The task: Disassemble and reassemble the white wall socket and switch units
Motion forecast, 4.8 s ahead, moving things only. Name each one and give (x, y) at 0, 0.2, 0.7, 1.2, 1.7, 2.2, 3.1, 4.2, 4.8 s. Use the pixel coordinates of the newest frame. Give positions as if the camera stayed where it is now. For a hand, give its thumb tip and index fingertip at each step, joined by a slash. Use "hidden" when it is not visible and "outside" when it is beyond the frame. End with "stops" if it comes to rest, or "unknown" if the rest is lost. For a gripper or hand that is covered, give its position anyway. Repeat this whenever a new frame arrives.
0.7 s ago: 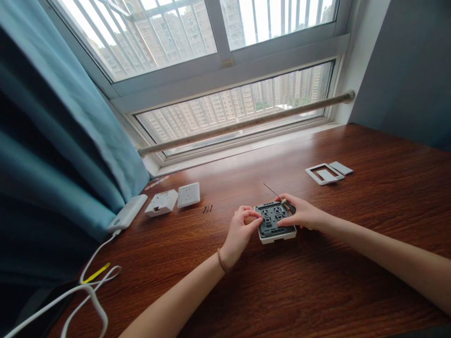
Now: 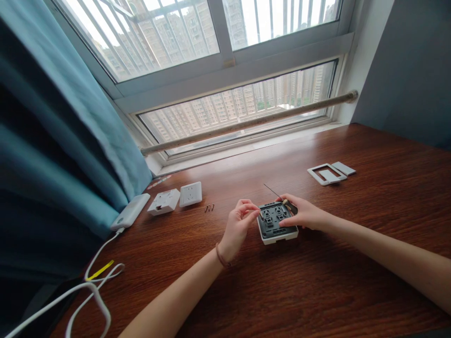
yellow and black screwdriver: (287, 203) (287, 203) (286, 203) (286, 204) (290, 196) (310, 187) (328, 207) (305, 213) (312, 222)
dark gray switch mechanism: (276, 220) (276, 220) (276, 219) (276, 219) (276, 220) (276, 218) (275, 217) (274, 215) (279, 210)
white switch back box: (279, 238) (279, 238) (279, 238) (279, 238) (279, 238) (281, 236) (283, 233) (280, 233) (274, 227)
small dark screw: (260, 215) (240, 205) (217, 205) stops
left hand: (259, 210)/(260, 213) (238, 200)/(239, 202) (216, 201)/(217, 202) (215, 201)/(215, 203) (227, 201)/(227, 195) (275, 235)/(263, 197) (277, 234)/(267, 201) (268, 227)/(264, 205) (265, 226)/(258, 205)
right hand: (281, 225)/(276, 203) (280, 226)/(277, 204) (280, 226)/(276, 204) (281, 226)/(277, 204) (281, 207)/(280, 193) (314, 187)/(304, 186) (332, 210)/(319, 207) (295, 219)/(293, 216) (300, 222)/(296, 221)

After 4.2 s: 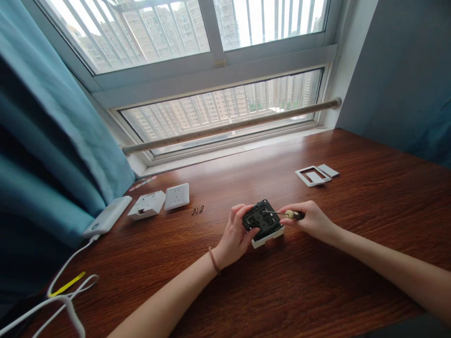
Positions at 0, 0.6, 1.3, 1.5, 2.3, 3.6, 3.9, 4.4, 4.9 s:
yellow and black screwdriver: (292, 215) (298, 223) (307, 213) (318, 179) (318, 180) (309, 178) (297, 203) (296, 218) (292, 223)
dark gray switch mechanism: (261, 218) (266, 213) (273, 228) (283, 192) (294, 185) stops
white switch back box: (268, 236) (262, 230) (254, 215) (265, 223) (263, 224) (262, 224) (264, 231) (262, 233) (265, 253)
left hand: (255, 229)/(252, 208) (252, 229)/(245, 208) (260, 251)/(265, 240) (266, 251)/(268, 226) (263, 245)/(260, 210) (261, 244)/(261, 211) (263, 257)/(255, 219) (265, 250)/(244, 212) (270, 275)/(245, 222)
right hand: (282, 221)/(281, 218) (287, 224)/(283, 223) (291, 217)/(287, 215) (300, 189)/(299, 189) (306, 185)/(309, 183) (304, 186)/(306, 187) (287, 211)/(281, 218) (282, 229)/(272, 232) (282, 237)/(268, 228)

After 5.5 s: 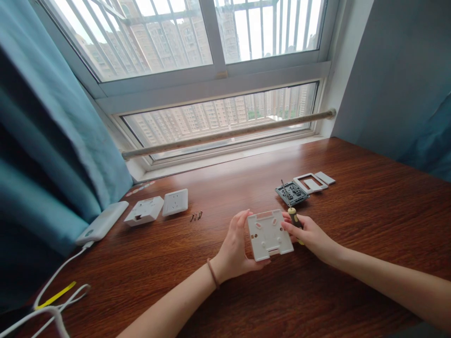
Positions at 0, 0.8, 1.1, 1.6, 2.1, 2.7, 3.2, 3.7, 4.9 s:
yellow and black screwdriver: (294, 217) (345, 174) (346, 180) (346, 181) (346, 182) (355, 190) stops
white switch back box: (270, 236) (269, 234) (269, 234) (268, 233) (267, 233) (269, 234) (267, 231) (268, 229) (126, 247)
left hand: (265, 262)/(251, 213) (267, 261)/(251, 216) (267, 261)/(251, 216) (266, 259)/(251, 215) (264, 256)/(251, 215) (265, 260)/(252, 214) (264, 256)/(247, 209) (273, 250)/(246, 215) (130, 250)/(103, 246)
right hand: (282, 224)/(273, 214) (339, 173)/(344, 178) (344, 178)/(349, 181) (345, 181)/(351, 182) (344, 182)/(349, 182) (319, 176)/(319, 169) (285, 252)/(278, 207) (277, 254)/(282, 210) (279, 244)/(273, 214)

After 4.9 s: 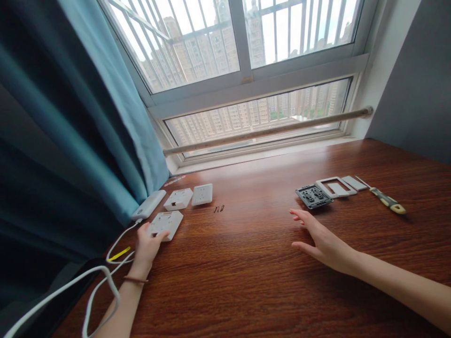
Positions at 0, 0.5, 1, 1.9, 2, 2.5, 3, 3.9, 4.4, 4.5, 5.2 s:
dark gray switch mechanism: (314, 195) (314, 195) (314, 195) (312, 196) (312, 195) (303, 203) (290, 220) (290, 225) (291, 225) (291, 225) (286, 226)
white switch rocker: (337, 189) (337, 189) (337, 189) (337, 189) (337, 189) (337, 189) (337, 189) (337, 189) (336, 188) (337, 187) (293, 215)
right hand: (296, 242)/(291, 212) (296, 243)/(291, 214) (297, 241)/(291, 212) (321, 194)/(318, 186) (322, 194)/(317, 186) (311, 205)/(310, 194) (301, 222)/(295, 209) (302, 221)/(296, 212) (333, 189)/(332, 185) (336, 189)/(338, 184) (302, 221)/(300, 209)

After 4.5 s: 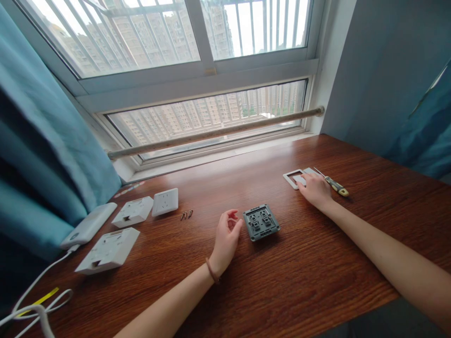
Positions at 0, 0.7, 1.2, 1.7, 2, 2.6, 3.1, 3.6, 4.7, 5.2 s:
white switch rocker: (300, 179) (263, 212) (260, 221) (253, 219) (254, 221) (254, 221) (255, 220) (255, 222) stops
left hand: (242, 219)/(238, 212) (258, 233)/(247, 209) (265, 242)/(255, 212) (256, 233)/(250, 208) (257, 234)/(251, 209) (254, 227)/(252, 209) (256, 230)/(253, 211) (263, 243)/(252, 211) (260, 236)/(259, 217) (258, 236)/(259, 217)
right hand: (299, 182)/(300, 177) (270, 217)/(268, 206) (267, 231)/(263, 221) (271, 226)/(261, 216) (269, 231)/(257, 227) stops

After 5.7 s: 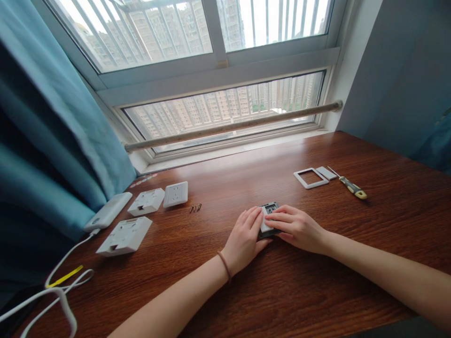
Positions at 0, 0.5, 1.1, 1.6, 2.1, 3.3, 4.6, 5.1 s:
white switch rocker: (326, 173) (326, 173) (326, 173) (325, 172) (326, 172) (273, 215) stops
right hand: (278, 231)/(265, 225) (278, 231)/(264, 224) (294, 193)/(290, 187) (330, 177)/(327, 172) (330, 176)/(329, 168) (281, 227)/(282, 232) (280, 220)/(269, 213) (294, 196)/(286, 190)

